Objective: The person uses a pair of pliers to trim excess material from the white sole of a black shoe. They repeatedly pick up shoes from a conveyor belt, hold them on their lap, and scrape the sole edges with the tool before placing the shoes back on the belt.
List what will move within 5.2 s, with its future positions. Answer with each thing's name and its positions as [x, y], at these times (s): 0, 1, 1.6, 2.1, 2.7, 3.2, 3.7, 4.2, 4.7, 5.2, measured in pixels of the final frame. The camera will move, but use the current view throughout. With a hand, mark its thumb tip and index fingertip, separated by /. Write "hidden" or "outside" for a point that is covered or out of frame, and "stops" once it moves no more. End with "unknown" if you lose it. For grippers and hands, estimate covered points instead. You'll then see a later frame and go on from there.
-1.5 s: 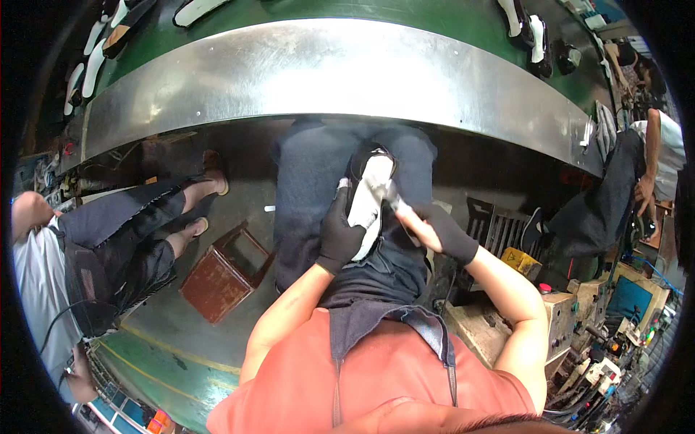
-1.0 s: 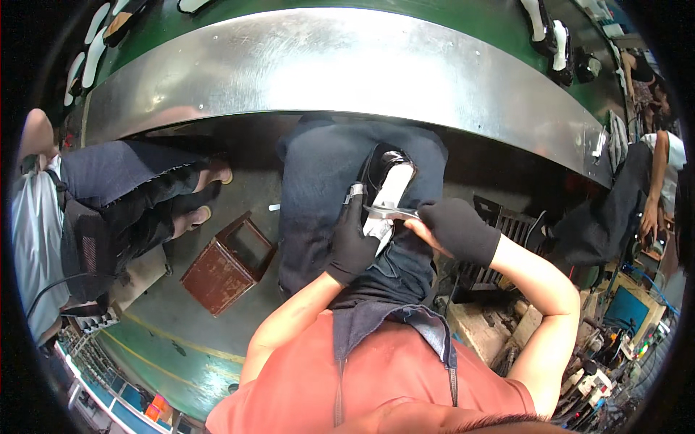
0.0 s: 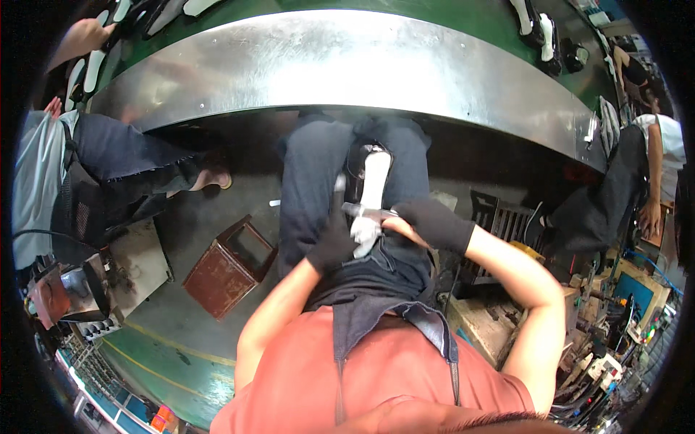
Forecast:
metal lasting pliers: [375, 214] [363, 268] [438, 240] [410, 228] [396, 210] [368, 280] [406, 199] [395, 223] [410, 203] [394, 211]
black shoe with white sole: [370, 195] [371, 199] [333, 221] [390, 180] [384, 177] [374, 174] [386, 179] [373, 173] [382, 183] [381, 176]
left hand: [372, 228]/[339, 183] [375, 250]/[360, 218] [319, 229]/[291, 196] [382, 223]/[354, 186] [358, 195]/[349, 168] [356, 179]/[365, 164] [361, 168]/[371, 159] [367, 177]/[354, 154] [360, 164]/[375, 169] [386, 183]/[369, 157]
right hand: [389, 228]/[400, 223] [373, 285]/[391, 267] [445, 257]/[452, 264] [421, 236]/[428, 241] [407, 216]/[424, 224] [383, 279]/[385, 258] [415, 216]/[429, 220] [409, 241]/[432, 234] [426, 217]/[429, 227] [414, 234]/[434, 218]

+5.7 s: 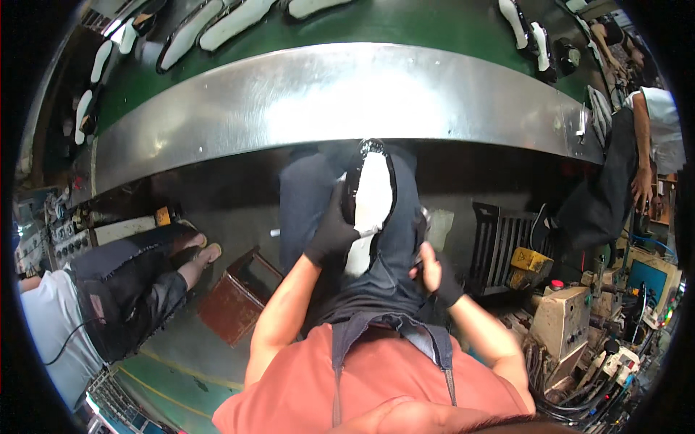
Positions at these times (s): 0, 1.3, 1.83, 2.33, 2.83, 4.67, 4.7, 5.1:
metal lasting pliers: [421, 233] [424, 234] [424, 229] [430, 233] [383, 246] [393, 218] [394, 220] [364, 215]
black shoe with white sole: [369, 203] [495, 26] stops
black shoe with white sole: [320, 5] outside outside [345, 215] [372, 228] [365, 221] [366, 223] [359, 219]
left hand: [378, 228]/[355, 175] [334, 7]/outside [326, 18]/[319, 24] [328, 203]/[322, 167] [366, 164]/[375, 169] [355, 157]/[382, 172] [357, 158]/[383, 174] [335, 158]/[363, 169]
right hand: [425, 244]/[414, 263] [429, 240]/[412, 257] [429, 235]/[411, 251] [435, 241]/[418, 256] [390, 266]/[383, 272] [407, 215]/[394, 242] [411, 221]/[397, 249] [376, 232]/[369, 243]

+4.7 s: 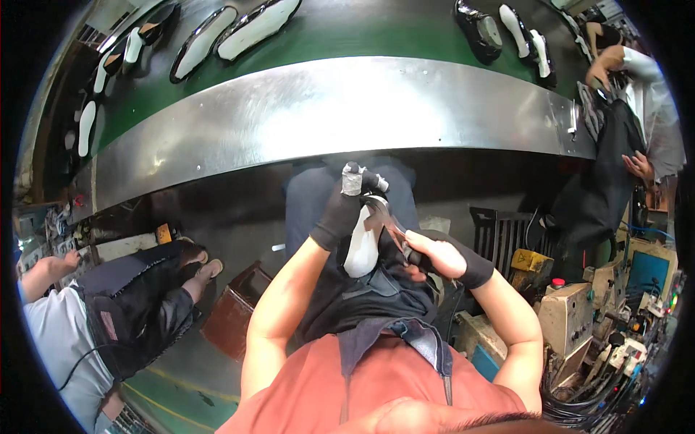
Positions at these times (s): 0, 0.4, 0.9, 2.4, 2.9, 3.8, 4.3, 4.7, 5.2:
metal lasting pliers: [392, 229] [363, 226] [363, 244] [381, 270] [377, 255] [380, 247] [378, 225] [379, 229] [396, 237]
left hand: [353, 171]/[379, 185] [332, 172]/[360, 182] [351, 197]/[368, 201] [345, 197]/[362, 194] [355, 197]/[364, 194] [332, 222]/[325, 206] [368, 254]/[343, 228] [376, 248]/[346, 226] [363, 223]/[342, 201]
right hand: [408, 229]/[397, 256] [375, 241]/[370, 252] [363, 260]/[361, 264] [393, 282]/[390, 293] [377, 269]/[375, 270] [386, 256]/[379, 278] [388, 221]/[375, 243] [390, 238]/[410, 234] [400, 235]/[411, 247]

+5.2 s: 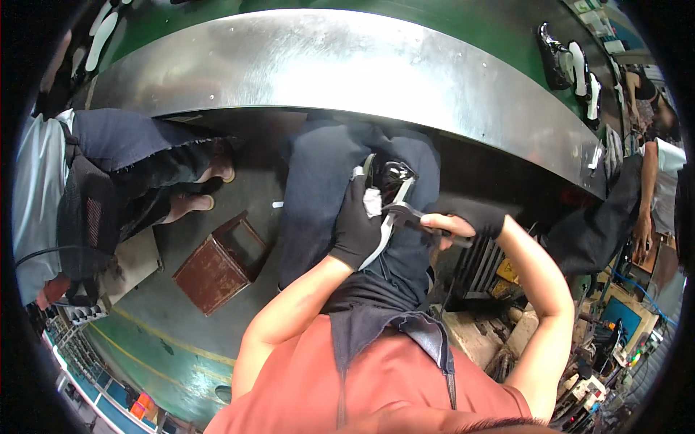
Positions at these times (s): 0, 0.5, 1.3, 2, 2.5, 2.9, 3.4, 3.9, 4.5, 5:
metal lasting pliers: [415, 218] [394, 237] [373, 253] [404, 249] [402, 255] [408, 255] [426, 254] [396, 234] [365, 297] [405, 232]
black shoe with white sole: [389, 206] [374, 212] [375, 216] [378, 206] [376, 207] [377, 214] [389, 209] [387, 200] [387, 197] [396, 208]
left hand: [383, 195]/[364, 166] [374, 240]/[346, 204] [365, 261]/[346, 235] [370, 227]/[374, 219] [360, 244]/[366, 232] [360, 268]/[344, 226] [368, 228]/[356, 197] [380, 232]/[352, 194] [368, 208]/[363, 177] [371, 192]/[375, 178]
right hand: [422, 218]/[425, 232] [401, 249]/[406, 249] [382, 268]/[401, 264] [418, 264]/[430, 259] [415, 269]/[427, 269] [423, 269]/[435, 263] [433, 273]/[435, 280] [407, 243]/[425, 234] [386, 282]/[396, 266] [412, 250]/[425, 246]

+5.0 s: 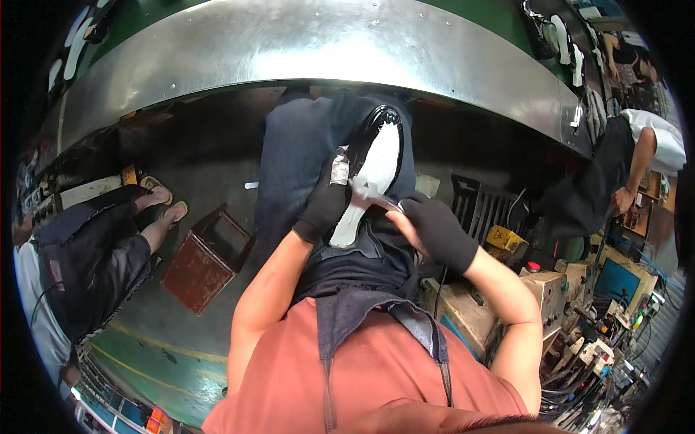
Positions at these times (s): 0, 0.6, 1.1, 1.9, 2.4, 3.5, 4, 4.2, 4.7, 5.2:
metal lasting pliers: [380, 201] [334, 277] [364, 219] [417, 181] [394, 186] [408, 178] [411, 181] [417, 194] [368, 175] [381, 171]
black shoe with white sole: [369, 176] [368, 174] [367, 176] [372, 183] [390, 75] outside stops
black shoe with white sole: hidden hidden hidden hidden outside outside [362, 169] [359, 174] [352, 173] [345, 172]
left hand: [341, 162]/[346, 148] [369, 189]/[341, 149] [370, 206]/[341, 148] [380, 204]/[348, 147] [419, 65]/[395, 41] [313, 13]/[307, 2] [373, 163]/[380, 119] [372, 165]/[386, 127] [362, 98]/[381, 122] [342, 100]/[368, 123]
right hand: [390, 219]/[404, 214] [362, 284]/[376, 250] [387, 237]/[405, 224] [416, 204]/[413, 216] [400, 196]/[383, 213] [415, 186]/[388, 201] [413, 194]/[391, 211] [416, 211]/[394, 226] [384, 189]/[361, 193] [396, 180]/[371, 190]

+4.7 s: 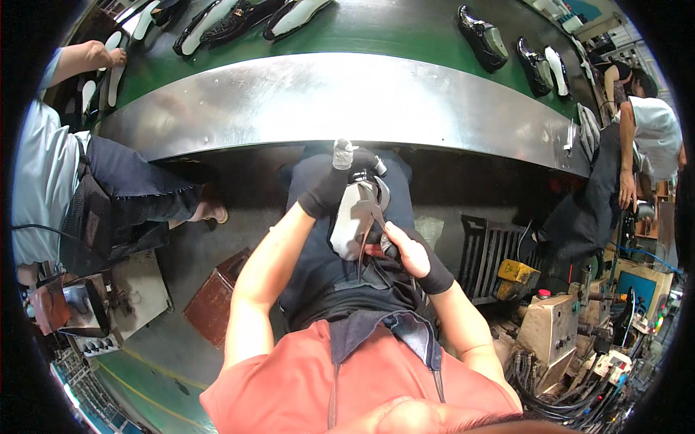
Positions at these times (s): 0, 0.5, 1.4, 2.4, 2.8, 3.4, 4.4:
metal lasting pliers: [372, 217] [383, 213] [364, 218] hidden hidden [377, 237] [372, 216]
black shoe with white sole: [356, 215] [351, 214] [353, 206] [353, 246] [340, 255] [353, 213] [362, 212]
left hand: [361, 154]/[379, 173] [346, 158]/[369, 174] [354, 155]/[367, 171] [328, 248]/[355, 222] [320, 251]/[356, 241] [333, 188]/[356, 180] [360, 233]/[341, 212]
right hand: [386, 228]/[368, 233] [395, 220]/[376, 230] [362, 231]/[360, 237] [367, 303]/[359, 288] [378, 318]/[375, 302] [385, 248]/[382, 268] [380, 223]/[398, 221]

